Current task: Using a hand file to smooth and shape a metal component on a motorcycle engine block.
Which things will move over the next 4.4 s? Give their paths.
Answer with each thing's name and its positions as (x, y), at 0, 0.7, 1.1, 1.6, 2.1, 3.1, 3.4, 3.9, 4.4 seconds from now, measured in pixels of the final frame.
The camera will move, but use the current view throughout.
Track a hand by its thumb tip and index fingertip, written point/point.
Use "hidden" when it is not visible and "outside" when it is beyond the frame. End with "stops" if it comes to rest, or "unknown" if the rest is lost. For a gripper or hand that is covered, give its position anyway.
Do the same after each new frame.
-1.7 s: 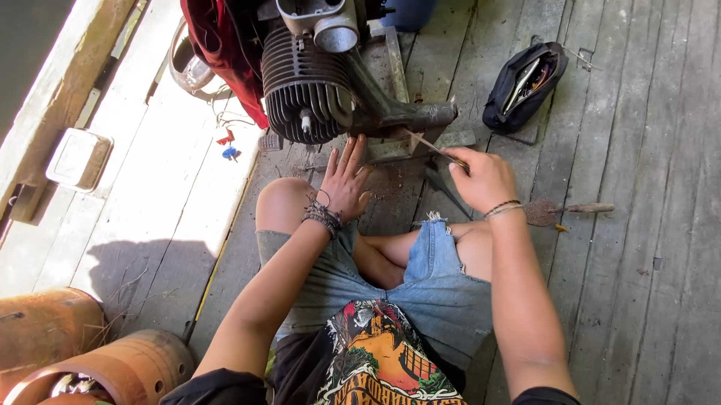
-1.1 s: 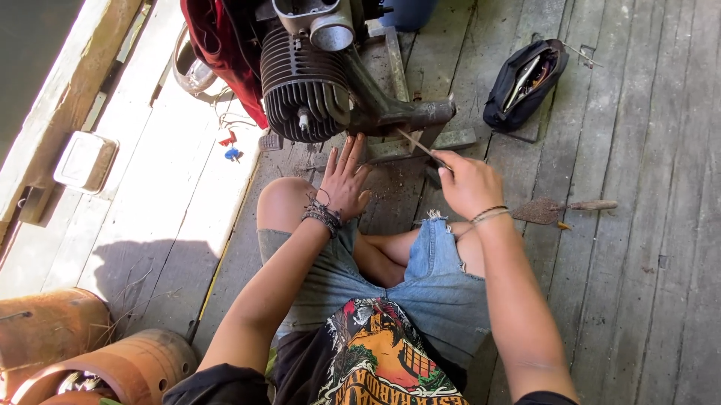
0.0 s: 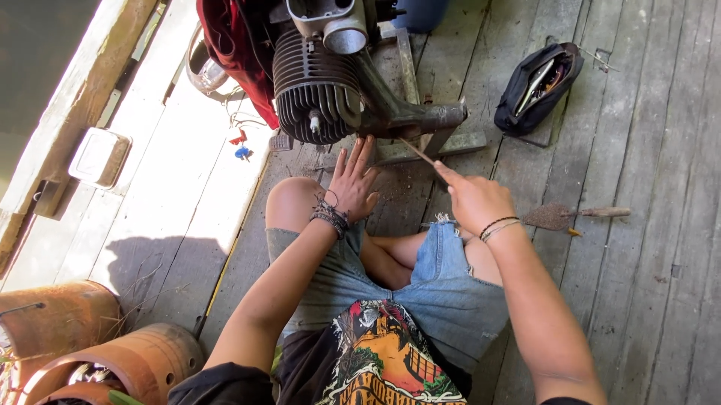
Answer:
metal hand file with dark handle: (429, 161) (428, 150) (433, 154) (415, 153) (420, 151) (416, 164) (402, 157) (403, 162) (404, 168)
right hand: (455, 190)/(438, 168) (445, 179)/(432, 154) (455, 174)/(441, 155) (419, 165)/(410, 143) (427, 169)/(419, 147) (432, 178)/(420, 158) (409, 189)/(407, 163) (412, 192)/(407, 167) (413, 198)/(408, 176)

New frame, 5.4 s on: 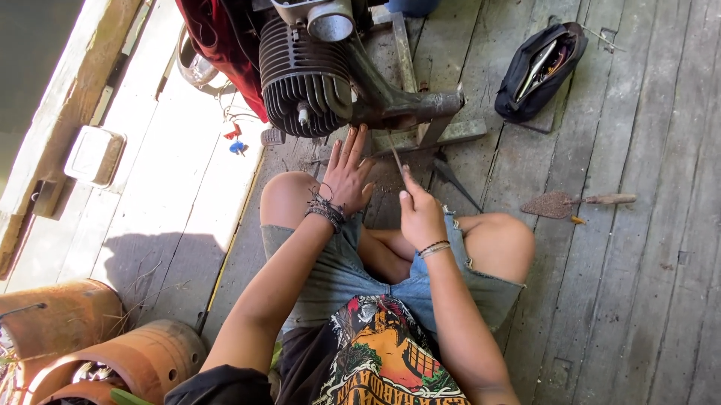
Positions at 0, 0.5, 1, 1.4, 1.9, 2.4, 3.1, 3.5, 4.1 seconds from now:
metal hand file with dark handle: (399, 163) (397, 148) (393, 140) (397, 169) (410, 171) (443, 144) (441, 137) (441, 140) (436, 151)
right hand: (406, 197)/(404, 170) (397, 172)/(395, 147) (393, 164)/(394, 140) (397, 205)/(403, 180) (417, 209)/(417, 183) (474, 172)/(461, 153) (464, 161)/(453, 143) (467, 165)/(454, 145) (458, 181)/(451, 162)

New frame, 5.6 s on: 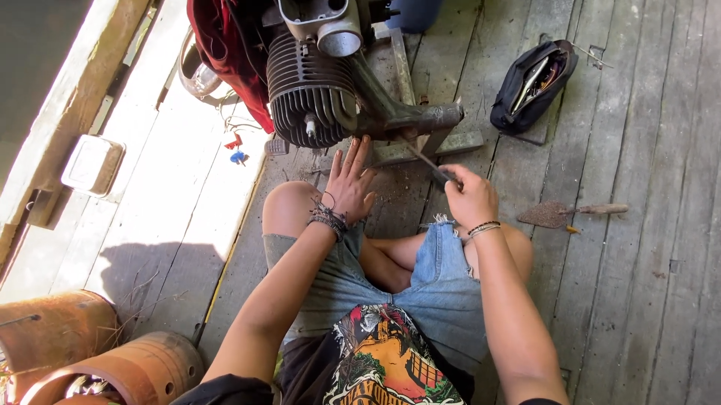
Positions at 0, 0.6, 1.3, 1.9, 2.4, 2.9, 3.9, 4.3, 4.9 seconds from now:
metal hand file with dark handle: (429, 162) (431, 160) (433, 165) (417, 150) (401, 142) (411, 147) (439, 151) (442, 151) (436, 146)
right hand: (450, 184)/(441, 169) (449, 182)/(444, 167) (458, 192)/(451, 175) (431, 171)/(424, 156) (405, 154)/(400, 137) (417, 159)/(408, 145) (456, 168)/(447, 156) (464, 170)/(455, 157) (453, 165)/(444, 150)

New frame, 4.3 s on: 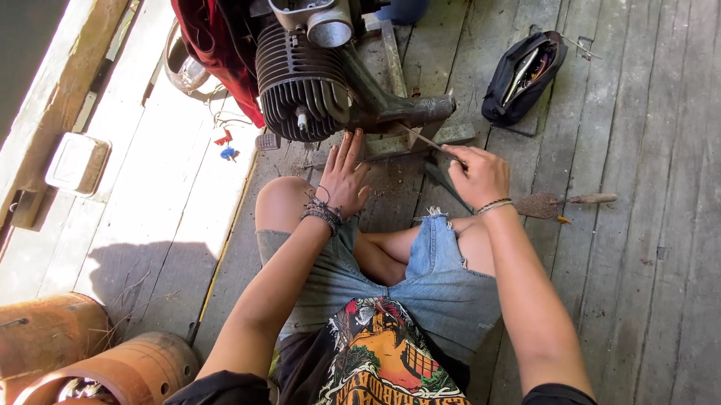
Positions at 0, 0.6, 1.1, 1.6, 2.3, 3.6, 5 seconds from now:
metal hand file with dark handle: (434, 145) (428, 140) (430, 138) (433, 155) (427, 149) (425, 151) (403, 139)
right hand: (456, 164)/(447, 151) (445, 159)/(436, 144) (455, 158)/(446, 143) (461, 175)/(453, 160) (448, 170)/(439, 155) (447, 172)/(436, 155) (419, 166)/(408, 145)

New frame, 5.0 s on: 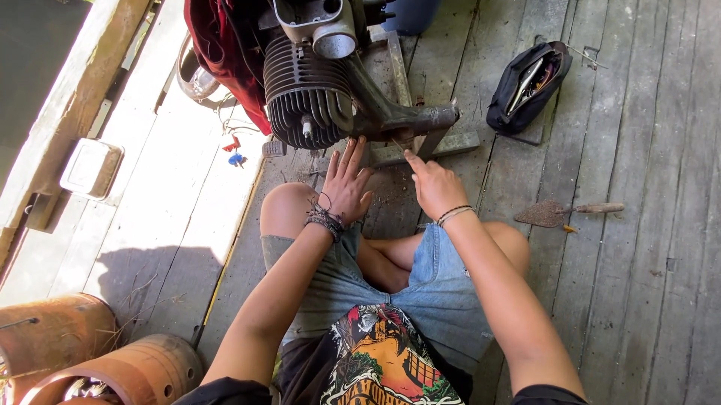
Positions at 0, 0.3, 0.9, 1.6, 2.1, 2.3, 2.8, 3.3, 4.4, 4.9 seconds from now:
metal hand file with dark handle: (403, 150) (416, 149) (420, 158) (422, 157) (411, 153) (428, 160) (414, 162) (412, 158) (436, 163) (427, 168)
right hand: (418, 176)/(408, 155) (434, 178)/(421, 154) (446, 186)/(434, 168) (448, 183)/(434, 162) (427, 177)/(413, 156) (456, 183)/(442, 164) (437, 194)/(424, 173) (434, 189)/(422, 169) (457, 192)/(447, 170) (440, 187)/(430, 169)

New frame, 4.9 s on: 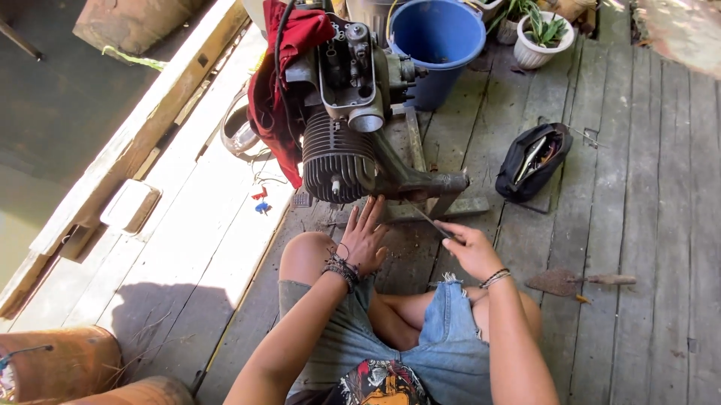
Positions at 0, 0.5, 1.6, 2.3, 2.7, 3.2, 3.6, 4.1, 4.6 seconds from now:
metal hand file with dark handle: (435, 225) (433, 219) (432, 214) (428, 205) (423, 208) (424, 214) (432, 211) (434, 214) (436, 219)
right hand: (447, 243)/(438, 226) (447, 236)/(438, 219) (438, 229)/(432, 211) (428, 216)/(423, 199) (424, 217)/(418, 202) (423, 221)/(419, 207) (437, 221)/(433, 206) (442, 223)/(436, 206) (442, 233)/(436, 214)

